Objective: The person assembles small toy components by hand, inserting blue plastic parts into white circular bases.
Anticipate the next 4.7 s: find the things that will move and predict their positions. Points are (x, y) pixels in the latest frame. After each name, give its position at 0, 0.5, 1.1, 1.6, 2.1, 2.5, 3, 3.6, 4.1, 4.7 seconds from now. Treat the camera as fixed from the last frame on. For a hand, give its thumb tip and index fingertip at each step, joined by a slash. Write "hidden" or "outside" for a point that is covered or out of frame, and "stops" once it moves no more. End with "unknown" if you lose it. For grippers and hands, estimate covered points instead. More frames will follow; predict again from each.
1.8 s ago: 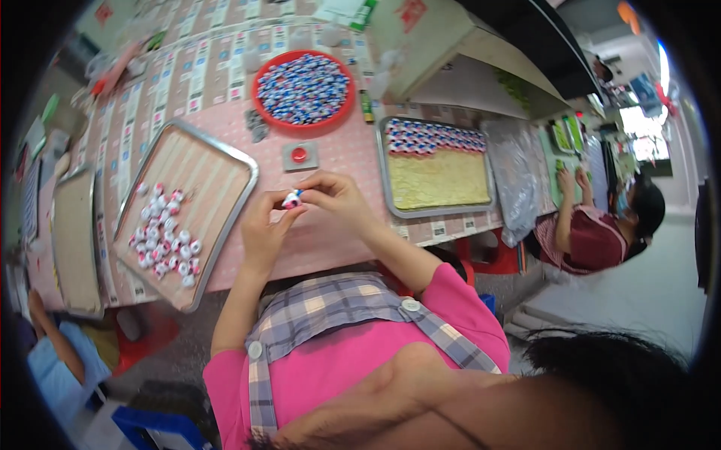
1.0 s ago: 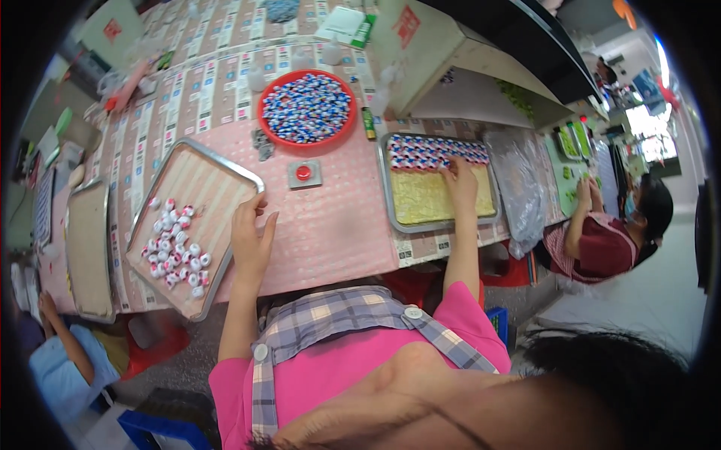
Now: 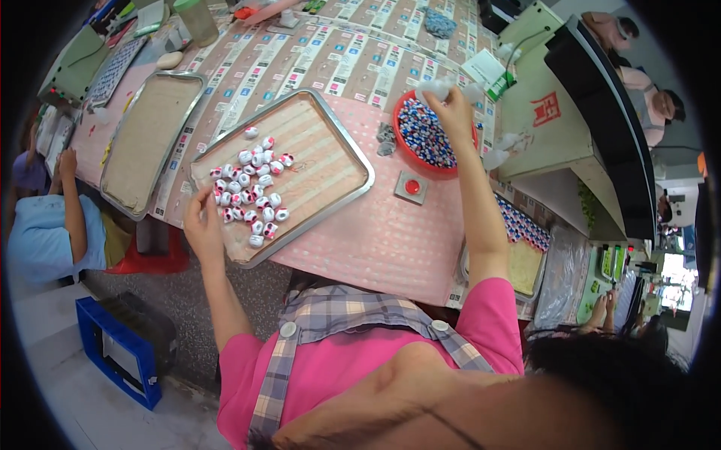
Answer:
small translucent glue bottle: (429, 92) (436, 190) (433, 182) (438, 128) (379, 70) (396, 77) stops
handful of small blue and white parts: (551, 164) (551, 164) (551, 164) (551, 164) (551, 164) (551, 164) hidden hidden (548, 196) (409, 237)
left hand: (211, 197)/(209, 188) (273, 134)/(261, 118) (300, 172)/(298, 153) (265, 141)/(259, 124) (290, 163)/(292, 141) (293, 176)/(298, 155) (293, 182)/(300, 160) (294, 179)/(299, 158) (296, 176)/(301, 154) (300, 185)/(305, 165)
right hand: (423, 96)/(434, 91) (445, 198)/(443, 179) (442, 184)/(437, 171) (428, 138)/(440, 120) (378, 80)/(392, 66) (516, 180)/(511, 178) (528, 145)/(540, 143) (528, 143)/(533, 139) (550, 183)/(543, 178) (389, 246)/(394, 236)

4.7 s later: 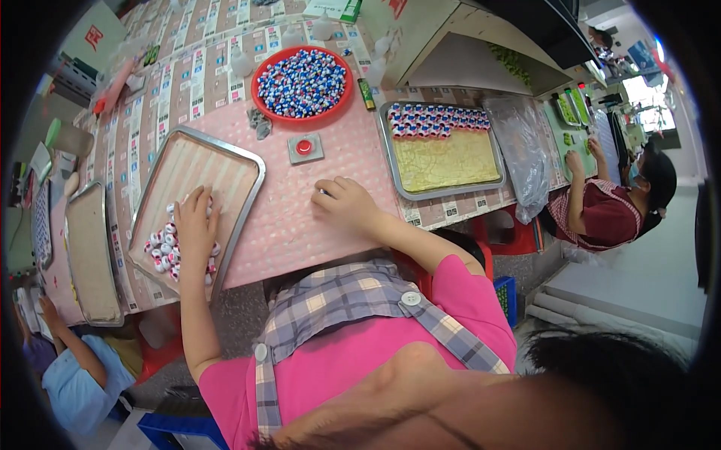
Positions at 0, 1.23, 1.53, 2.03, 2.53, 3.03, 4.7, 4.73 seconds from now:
handful of small blue and white parts: (324, 195) (340, 205) stops
white and pink round base: hidden (294, 197) (299, 196) (287, 197) (283, 185) (288, 186) (474, 135) (476, 133)
small blue and white part: hidden (324, 177) (309, 189) (316, 142) (311, 143) (296, 178) (475, 129) (477, 127)
left hand: (216, 209)/(210, 190) (288, 198)/(296, 184) (308, 201)/(305, 192) (280, 189)/(291, 182) (284, 191)/(281, 173) (293, 193)/(289, 173) (176, 222)/(173, 214) (176, 220)/(173, 213)
right hand: (322, 212)/(320, 200) (324, 178)/(318, 174) (315, 185)/(307, 184) (322, 144)/(316, 136) (316, 144)/(312, 138) (299, 180)/(295, 173) (464, 136)/(471, 127) (465, 134)/(472, 126)

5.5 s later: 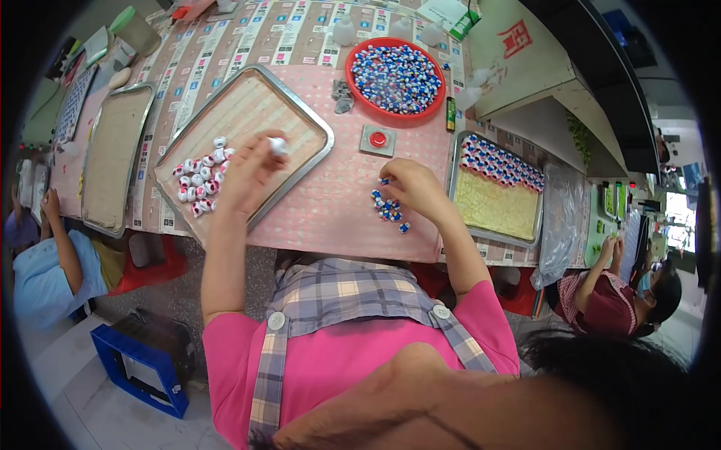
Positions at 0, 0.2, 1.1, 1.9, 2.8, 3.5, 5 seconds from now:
white and pink round base: (277, 146) (319, 165) (342, 174) (354, 177) (515, 187) hidden hidden
small blue and white part: (384, 181) (373, 175) (375, 137) (364, 177) (519, 183) hidden hidden
white and pink round base: hidden hidden hidden hidden hidden (257, 139) (335, 169)
small blue and white part: hidden hidden hidden hidden hidden (403, 194) (379, 137)
left hand: (264, 139)/(278, 136) (307, 154)/(321, 152) (338, 173)/(345, 160) (354, 179)/(357, 169) (237, 157)/(234, 146) (259, 141)/(259, 132) (332, 170)/(335, 157)
right hand: (385, 188)/(383, 176) (374, 184)/(376, 172) (381, 140)/(379, 134) (366, 177)/(362, 169) (510, 189)/(521, 180) (406, 196)/(406, 187) (381, 140)/(381, 134)

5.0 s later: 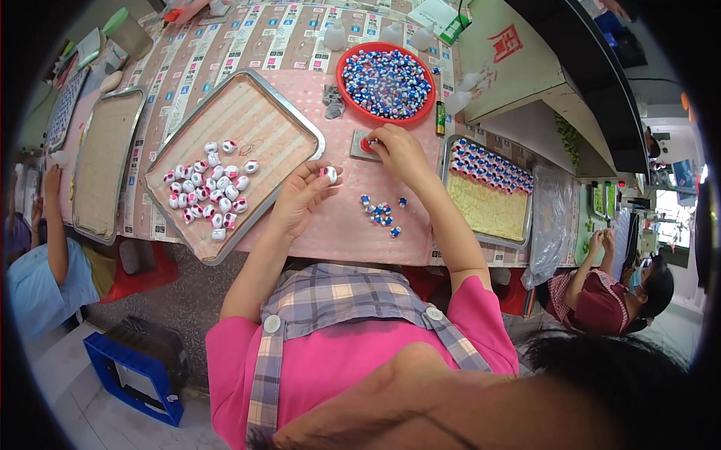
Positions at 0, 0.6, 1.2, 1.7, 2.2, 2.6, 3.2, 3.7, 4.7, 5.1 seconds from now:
white and pink round base: (329, 174) (342, 183) (369, 190) (513, 192) hidden hidden hidden hidden hidden hidden
small blue and white part: (372, 143) (351, 180) (378, 185) (517, 188) hidden hidden hidden hidden hidden hidden
white and pink round base: hidden hidden hidden hidden (227, 145) (300, 169) (341, 186) (346, 192) (337, 175) (342, 182)
small blue and white part: hidden hidden hidden hidden hidden hidden (370, 180) (362, 188) (371, 155) (352, 180)
left hand: (326, 176)/(329, 162) (345, 193)/(343, 174) (366, 202)/(364, 177) (202, 162)/(198, 151) (230, 149)/(228, 139) (308, 174)/(301, 160) (351, 197)/(349, 179) (352, 198)/(351, 186) (336, 184)/(331, 166) (343, 192)/(341, 173)
right hand: (374, 146)/(374, 140) (356, 183)/(350, 178) (372, 195)/(373, 180) (507, 192)/(516, 184) (500, 179)/(507, 170) (362, 201)/(364, 188) (373, 186)/(367, 171) (367, 188)/(361, 176) (373, 160)/(371, 152) (356, 183)/(353, 175)

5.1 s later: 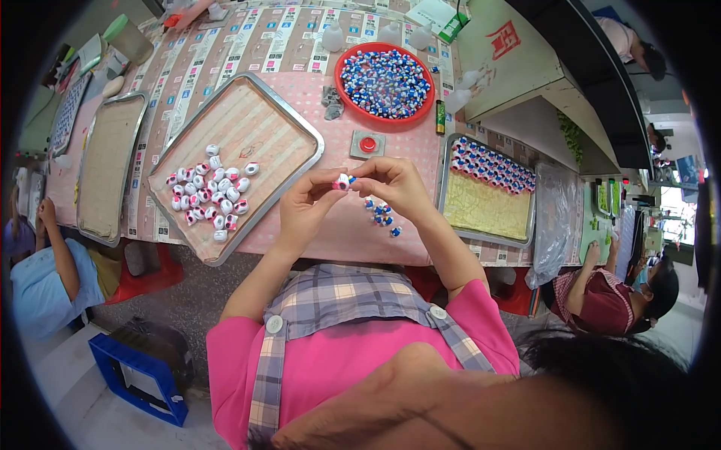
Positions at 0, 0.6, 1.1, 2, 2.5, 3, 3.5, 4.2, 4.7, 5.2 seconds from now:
white and pink round base: (341, 182) (353, 186) (531, 198) hidden hidden hidden hidden hidden hidden hidden
small blue and white part: (351, 180) (360, 186) (535, 195) hidden hidden hidden hidden hidden hidden hidden
white and pink round base: (250, 170) (250, 170) (250, 170) (249, 168) (325, 189) (347, 197) (334, 181) (339, 184) (353, 194) (357, 198)
small blue and white part: hidden hidden hidden hidden (369, 190) (357, 194) (371, 142) (350, 181) (363, 194) (365, 197)
left hand: (342, 192)/(340, 173) (352, 199)/(352, 173) (229, 172)/(225, 158) (253, 170)/(250, 157) (336, 192)/(331, 180) (349, 195)/(349, 195) (331, 183)/(337, 168) (342, 193)/(340, 175) (353, 206)/(352, 183) (358, 212)/(355, 189)
right hand: (355, 183)/(352, 175) (368, 185)/(357, 177) (524, 194)/(532, 190) (446, 178)/(446, 167) (368, 202)/(368, 179) (358, 200)/(359, 190) (375, 144)/(374, 139) (357, 183)/(353, 176) (367, 197)/(364, 186) (368, 199)/(359, 192)

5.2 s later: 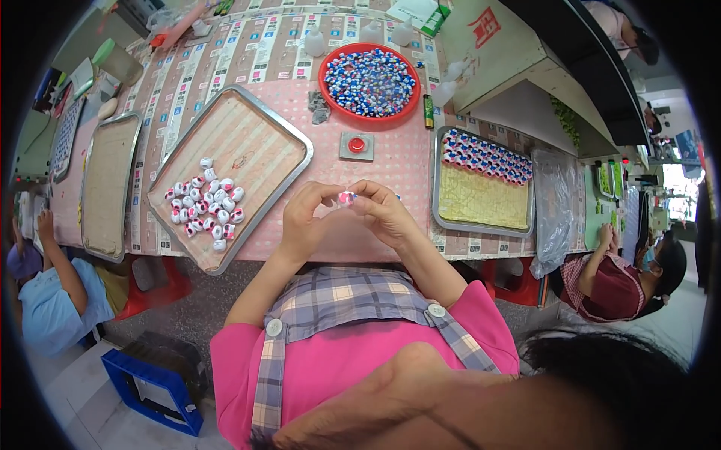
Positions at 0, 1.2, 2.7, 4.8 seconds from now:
white and pink round base: (344, 199) (420, 166) hidden hidden
small blue and white part: (353, 197) (432, 167) hidden hidden
white and pink round base: hidden hidden (234, 160) (314, 179)
small blue and white part: (393, 199) (393, 199) (393, 198) (355, 145)
left hand: (347, 212)/(342, 190) (328, 202)/(325, 172) (235, 165)/(235, 152) (319, 184)/(316, 169)
right hand: (356, 199)/(348, 193) (425, 176)/(432, 164) (400, 202)/(396, 193) (361, 144)/(361, 141)

